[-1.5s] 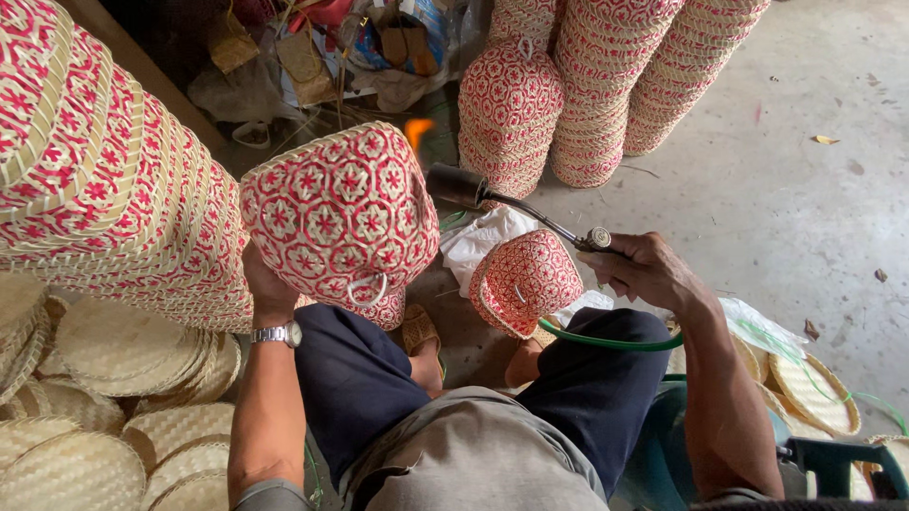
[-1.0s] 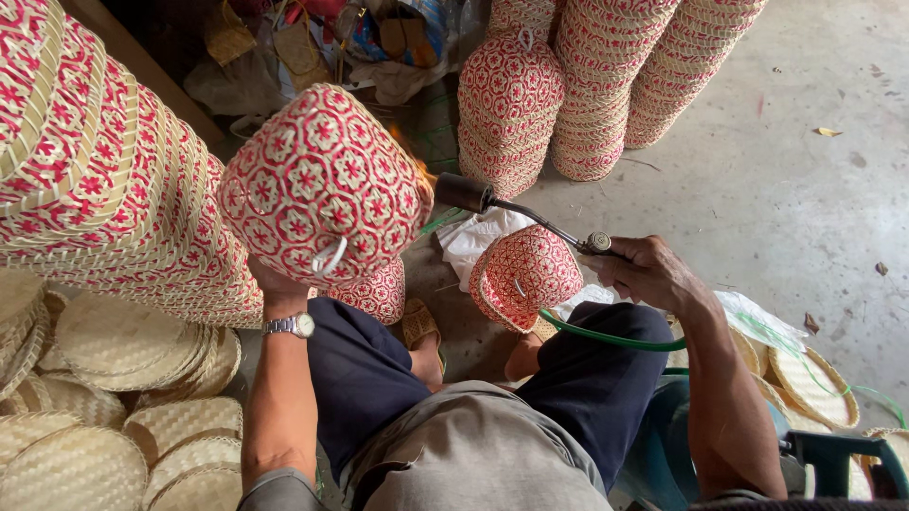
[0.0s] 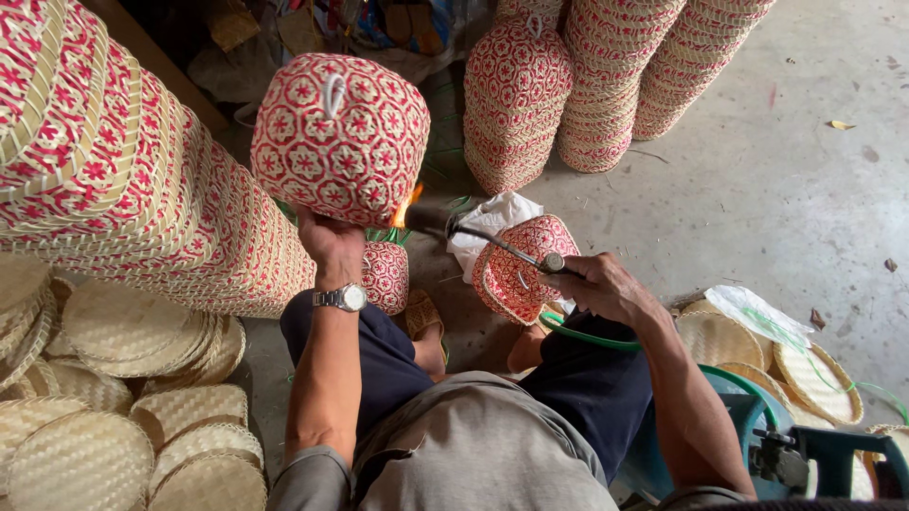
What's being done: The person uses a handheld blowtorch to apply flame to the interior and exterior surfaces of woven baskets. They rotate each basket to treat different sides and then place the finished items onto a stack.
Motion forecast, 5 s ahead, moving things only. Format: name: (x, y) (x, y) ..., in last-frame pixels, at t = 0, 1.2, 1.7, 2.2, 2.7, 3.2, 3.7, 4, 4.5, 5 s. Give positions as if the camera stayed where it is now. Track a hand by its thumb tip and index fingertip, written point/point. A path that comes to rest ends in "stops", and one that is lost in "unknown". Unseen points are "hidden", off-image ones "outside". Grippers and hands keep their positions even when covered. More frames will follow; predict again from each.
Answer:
gas blowtorch with green hose: (504, 247) (546, 183) (544, 180) (469, 160) (535, 131) (532, 152) (458, 240) (459, 244) (454, 217) (461, 230)
red-patterned woven basket with loop: (341, 139) (392, 184) (361, 149) (425, 161) (447, 180) (468, 261) (435, 199) (415, 186) (412, 180) (379, 161)
left hand: (293, 200)/(310, 176) (349, 216)/(348, 213) (395, 224)/(380, 232) (438, 253)/(440, 244) (476, 260)/(457, 219) (408, 255)/(400, 271) (401, 247)/(399, 240) (395, 244)/(390, 238) (399, 246)/(387, 230) (384, 242)/(356, 227)
right hand: (550, 275)/(550, 275) (584, 229)/(589, 245) (576, 223)/(587, 241) (499, 207)/(521, 209) (529, 201)/(540, 209) (540, 212)/(555, 212) (484, 270)/(496, 264) (488, 272)/(502, 269) (479, 258)/(494, 260) (481, 266)/(498, 266)

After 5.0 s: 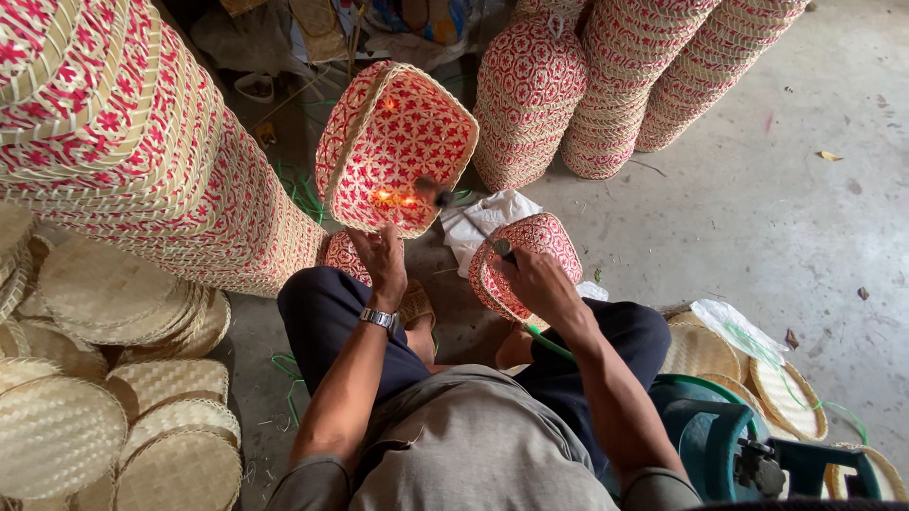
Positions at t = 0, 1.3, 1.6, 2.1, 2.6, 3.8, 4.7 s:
gas blowtorch with green hose: (476, 227) (529, 225) (540, 239) (534, 221) (482, 223) (568, 224) (548, 200)
red-patterned woven basket with loop: (396, 149) (413, 163) (397, 154) (425, 193) (468, 216) (404, 229) (373, 165)
left hand: (393, 231)/(366, 213) (378, 221)/(371, 212) (350, 195)/(342, 211) (363, 202)/(351, 220) (406, 221)/(389, 240) (341, 177)/(348, 176) (375, 227)/(372, 224)
right hand: (494, 265)/(509, 267) (542, 279)/(554, 285) (556, 288)/(571, 309) (547, 266)/(564, 283) (514, 269)/(522, 270) (602, 262)/(609, 290) (576, 245)/(573, 263)

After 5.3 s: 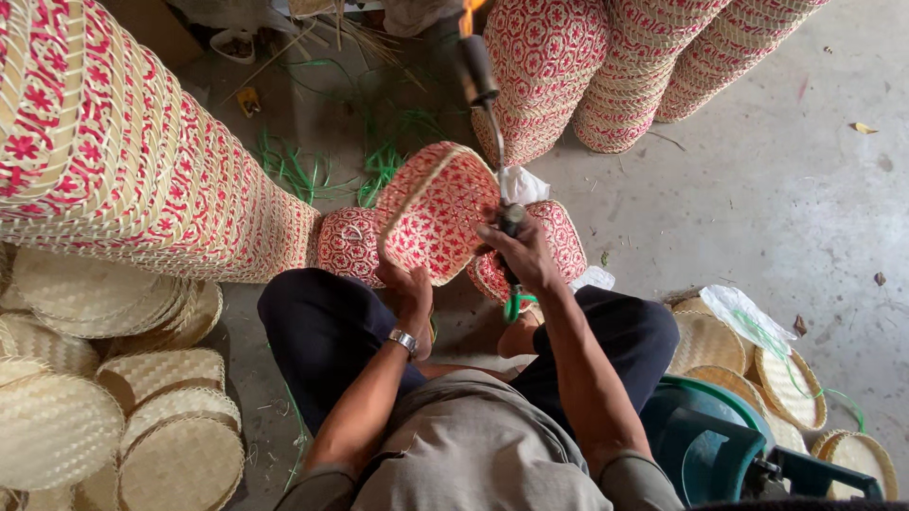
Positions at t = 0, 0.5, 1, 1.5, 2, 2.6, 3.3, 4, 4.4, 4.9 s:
gas blowtorch with green hose: (500, 153) (517, 159) (535, 166) (508, 154) (475, 150) (474, 151) (478, 162) (506, 163) (519, 164) (577, 173)
red-patterned woven basket with loop: (436, 213) (474, 231) (462, 244) (334, 212) (332, 224) (333, 222) (350, 234) stops
red-patterned woven basket with loop: (543, 244) (543, 244) (543, 244) (543, 244) (543, 244) (543, 244) (524, 240) (515, 265) (461, 261) (435, 196)
red-patterned woven basket: (486, 277) (486, 277) (486, 277) (486, 277) (486, 277) (486, 277) (486, 277) (483, 261) (480, 251) (480, 222)
left hand: (415, 272)/(381, 237) (421, 282)/(416, 261) (403, 231)/(406, 243) (325, 198)/(323, 214) (338, 226)/(305, 215) (335, 219)/(296, 212) (512, 239)/(497, 219) (545, 229)/(537, 196) (493, 239)/(490, 232) (393, 182)/(398, 187)
right hand: (484, 228)/(487, 223) (495, 237)/(502, 233) (521, 234)/(524, 224) (492, 219)/(496, 218) (469, 209)/(474, 213) (468, 206)/(473, 210) (484, 213)/(492, 211) (513, 215)/(512, 212) (523, 219)/(524, 210) (558, 226)/(557, 227)

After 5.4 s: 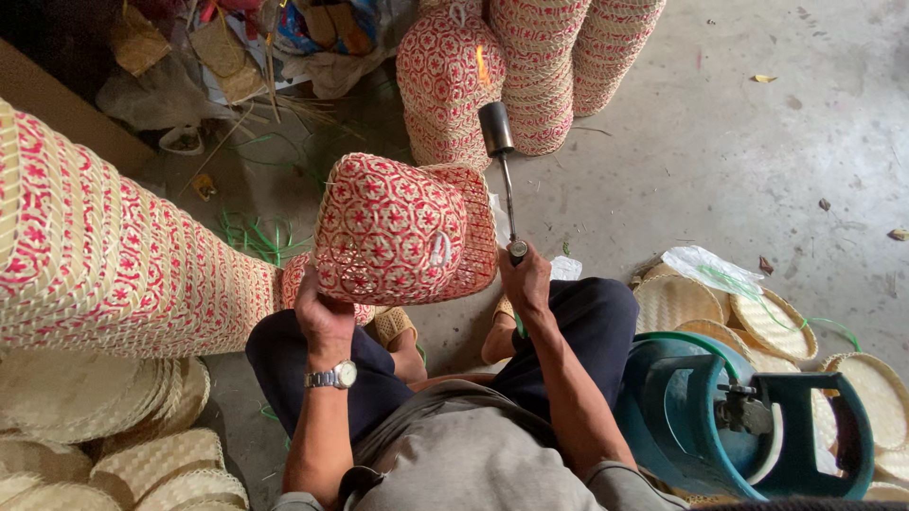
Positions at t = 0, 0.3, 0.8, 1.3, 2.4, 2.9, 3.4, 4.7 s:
gas blowtorch with green hose: (508, 196) (514, 200) (534, 202) (533, 196) (480, 239) (493, 237) (502, 233) (480, 240)
red-patterned woven basket with loop: (391, 230) (356, 230) (363, 202) (393, 256) (296, 233) (289, 239) (295, 218) (284, 161)
red-patterned woven basket: (473, 234) (425, 218) (459, 214) hidden (435, 355) stops
left hand: (305, 267)/(323, 246) (270, 265)/(280, 270) (269, 235)/(295, 218) (284, 255)/(314, 241) (191, 222)/(203, 264) (158, 241)/(176, 243) (211, 261)/(234, 234) (241, 230)/(261, 199)
right hand: (497, 248)/(511, 254) (513, 267)/(523, 263) (537, 268)/(541, 276) (514, 255)/(530, 249) (517, 277)/(539, 291) (536, 270)/(563, 292) (544, 268)/(562, 293) (514, 280)/(526, 294)

